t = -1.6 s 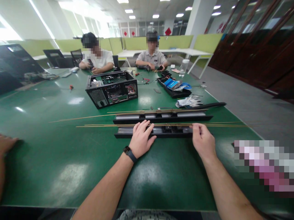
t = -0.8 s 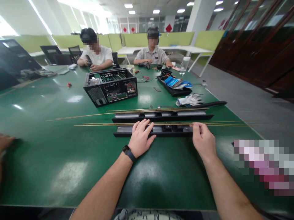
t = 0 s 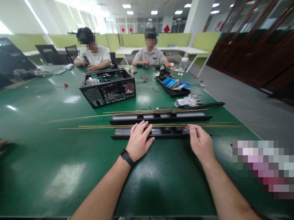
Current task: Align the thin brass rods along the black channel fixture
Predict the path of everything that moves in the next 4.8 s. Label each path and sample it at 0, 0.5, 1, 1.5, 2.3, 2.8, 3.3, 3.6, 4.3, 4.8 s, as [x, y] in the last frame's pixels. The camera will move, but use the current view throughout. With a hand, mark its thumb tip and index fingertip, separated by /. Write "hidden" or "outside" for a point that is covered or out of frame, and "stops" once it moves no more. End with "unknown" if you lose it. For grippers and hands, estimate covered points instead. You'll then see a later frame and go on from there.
long thin brass rod: [156, 126] [154, 126] [153, 126] [152, 127] [151, 127] [150, 127] [147, 127] stops
right hand: [192, 127]/[188, 126] [193, 126]/[190, 125] [194, 127]/[190, 127] [191, 128]/[188, 127] [191, 128]/[187, 126] [190, 128]/[186, 126] [186, 129]/[185, 127] stops

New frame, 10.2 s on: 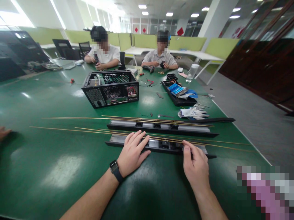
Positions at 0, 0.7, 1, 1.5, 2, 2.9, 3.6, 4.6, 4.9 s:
long thin brass rod: [140, 136] [141, 136] [141, 135] [144, 136] [144, 136] [147, 136] [151, 137] [155, 137] [158, 137]
right hand: [186, 147]/[182, 142] [185, 147]/[182, 141] [192, 146]/[186, 141] [186, 147]/[182, 142] [190, 146]/[186, 142] [195, 146]/[191, 143] stops

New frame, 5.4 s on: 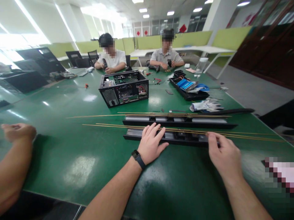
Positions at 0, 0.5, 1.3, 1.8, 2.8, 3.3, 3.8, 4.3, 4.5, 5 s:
long thin brass rod: [174, 130] [176, 130] [180, 130] [182, 131] [182, 130] [184, 130] [184, 130] [184, 130] [183, 130] [186, 130]
right hand: [211, 136]/[208, 134] [216, 135]/[212, 134] [214, 135]/[210, 134] [211, 136]/[207, 134] [213, 136]/[208, 134] [213, 136]/[211, 135] [213, 135]/[210, 134] [210, 136]/[207, 134] [208, 136]/[205, 134] [216, 136]/[214, 135]

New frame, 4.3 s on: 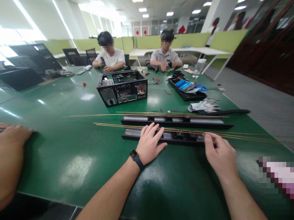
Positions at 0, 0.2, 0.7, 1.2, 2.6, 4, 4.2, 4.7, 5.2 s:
right hand: [207, 136]/[205, 135] [206, 136]/[203, 134] [214, 136]/[211, 135] [216, 136]/[213, 134] [211, 136]/[208, 135] [209, 136]/[205, 134] [209, 136]/[205, 134] [214, 135]/[210, 135] [205, 136]/[202, 133]

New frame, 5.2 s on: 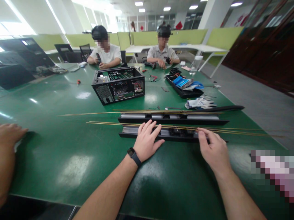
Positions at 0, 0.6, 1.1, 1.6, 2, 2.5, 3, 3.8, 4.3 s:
long thin brass rod: [175, 127] [171, 127] [165, 127] [163, 127] [161, 127] [160, 127] [158, 127] [155, 126] [153, 127]

